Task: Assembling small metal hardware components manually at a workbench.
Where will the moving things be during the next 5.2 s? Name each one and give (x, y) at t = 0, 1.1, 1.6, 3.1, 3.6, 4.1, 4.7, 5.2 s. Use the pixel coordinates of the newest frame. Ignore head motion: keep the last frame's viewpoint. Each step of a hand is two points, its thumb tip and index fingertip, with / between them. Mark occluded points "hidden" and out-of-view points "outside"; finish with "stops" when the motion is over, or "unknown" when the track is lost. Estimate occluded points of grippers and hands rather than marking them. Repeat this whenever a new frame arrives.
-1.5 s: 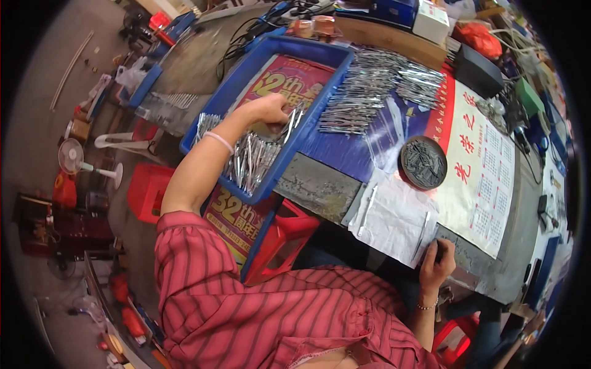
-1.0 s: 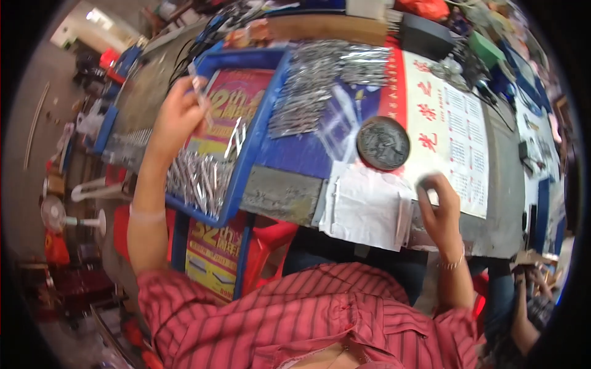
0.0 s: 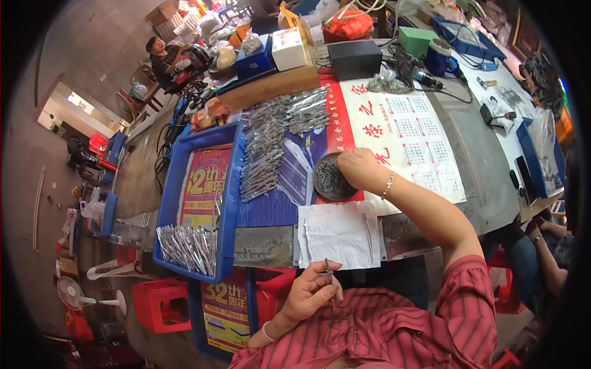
slim silver metal strip: (331, 284) (330, 261) (346, 265) (349, 272) (354, 277) (357, 272) stops
small dark metal pin: hidden (354, 205) (352, 256) (358, 267) hidden hidden hidden hidden
left hand: (332, 288)/(337, 263) (328, 269)/(335, 254) (342, 270)/(346, 266) (345, 278)/(347, 271) (346, 286)/(347, 274) (347, 282)/(346, 269) stops
right hand: (350, 169)/(350, 170) (357, 207)/(352, 198) (358, 248)/(356, 244) (366, 265)/(366, 254) (365, 273)/(367, 267) (364, 270)/(373, 270) (366, 263)/(375, 268) (365, 264)/(376, 269)

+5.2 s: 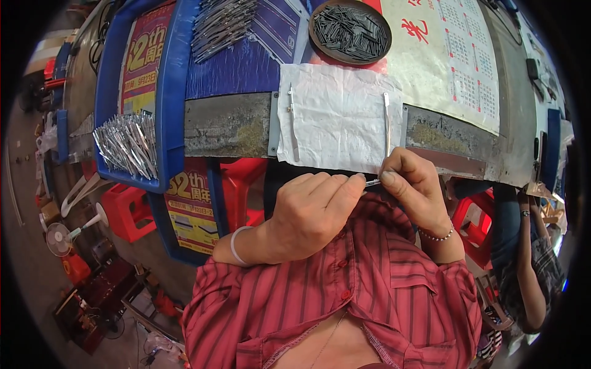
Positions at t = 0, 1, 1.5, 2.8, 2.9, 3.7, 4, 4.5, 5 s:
slim silver metal strip: (370, 184) outside hidden hidden hidden hidden hidden hidden hidden
slim silver metal strip: hidden hidden hidden (107, 66) (104, 70) (319, 199) (320, 201) (293, 178) (338, 127)
left hand: (352, 193)/(359, 178) outside outside (110, 72)/(104, 57) (105, 75)/(97, 55) (312, 206)/(323, 176) (319, 215)/(326, 185) (299, 183)/(302, 170) (330, 141)/(338, 118)
right hand: (382, 176)/(393, 184) (422, 149)/(429, 147) (412, 152)/(419, 148) (418, 118)/(424, 109) (417, 108)/(422, 97) (348, 19)/(345, 17) (355, 22)/(353, 17) (352, 28)/(358, 20) (371, 137)/(372, 126)

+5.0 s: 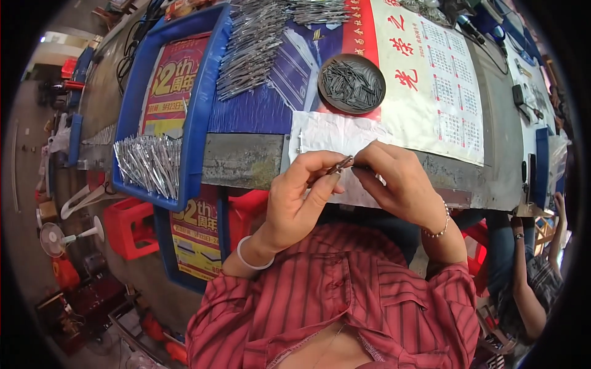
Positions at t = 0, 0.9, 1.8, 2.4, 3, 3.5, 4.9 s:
slim silver metal strip: (338, 167) (350, 199) (360, 200) (358, 191) (338, 41) hidden hidden
small dark metal pin: (354, 165) (369, 191) hidden hidden hidden hidden hidden
left hand: (331, 178)/(338, 159) (345, 205)/(349, 196) (343, 209)/(347, 198) (340, 204)/(346, 189) (334, 45)/(335, 39) (296, 19)/(295, 11) (136, 79)/(143, 81)
right hand: (364, 175)/(365, 167) (377, 184)/(378, 181) (375, 192)/(373, 191) (371, 183)/(369, 185) (417, 179)/(420, 175) (417, 177)/(417, 174) (413, 159)/(414, 156)

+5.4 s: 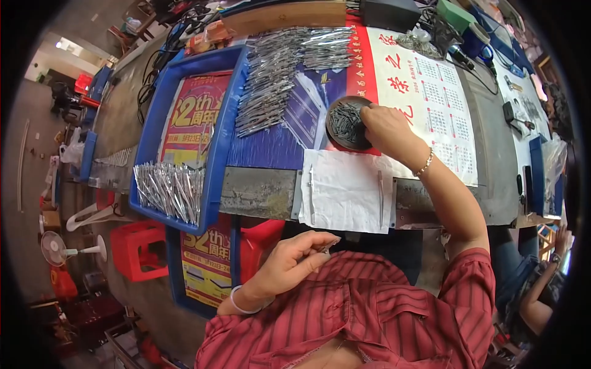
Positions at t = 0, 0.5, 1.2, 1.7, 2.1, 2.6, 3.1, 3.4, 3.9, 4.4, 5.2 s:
slim silver metal strip: (326, 248) (333, 236) (355, 230) (360, 230) (365, 228) (363, 223) (362, 220) (364, 211) hidden hidden hidden
small dark metal pin: hidden (363, 121) (375, 220) (370, 226) hidden hidden hidden hidden hidden hidden hidden
left hand: (323, 257)/(334, 240) (330, 243)/(335, 233) (353, 235)/(355, 227) (357, 239)/(356, 230) (356, 236)/(355, 224) (352, 234)/(352, 222) (350, 231)/(351, 218) (349, 221)/(350, 208) (338, 64)/(336, 60) (262, 56)/(260, 54) (195, 133)/(192, 135)
right hand: (372, 128)/(370, 120) (370, 127)/(362, 116) (381, 210)/(381, 206) (373, 222)/(376, 217) (378, 221)/(377, 218) (374, 217)/(373, 218) (373, 214)/(372, 215) (387, 205)/(384, 199) (407, 212)/(408, 208) (408, 209)/(408, 205) (407, 188)/(408, 184)

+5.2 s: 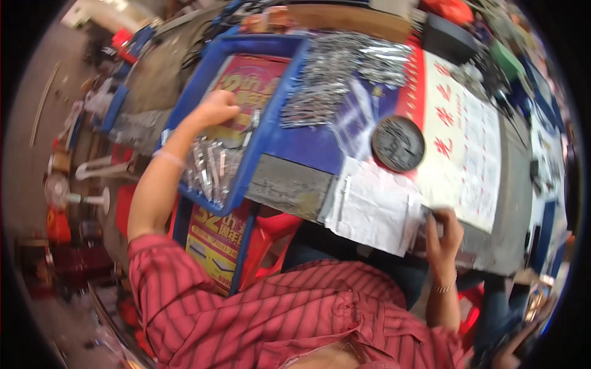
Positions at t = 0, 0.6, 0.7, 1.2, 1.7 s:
slim silver metal strip: hidden (313, 247) (341, 247) (369, 232) (384, 239)
small dark metal pin: hidden hidden hidden (412, 148) (398, 235)
left hand: (236, 110)/(232, 111) (308, 253)/(319, 219) (332, 259)/(347, 229) (361, 241)/(374, 231) (376, 246)/(378, 238)
right hand: (432, 218)/(434, 215) (414, 150)/(415, 145) (413, 150)/(414, 145) (418, 161)/(412, 147) (407, 229)/(405, 226)

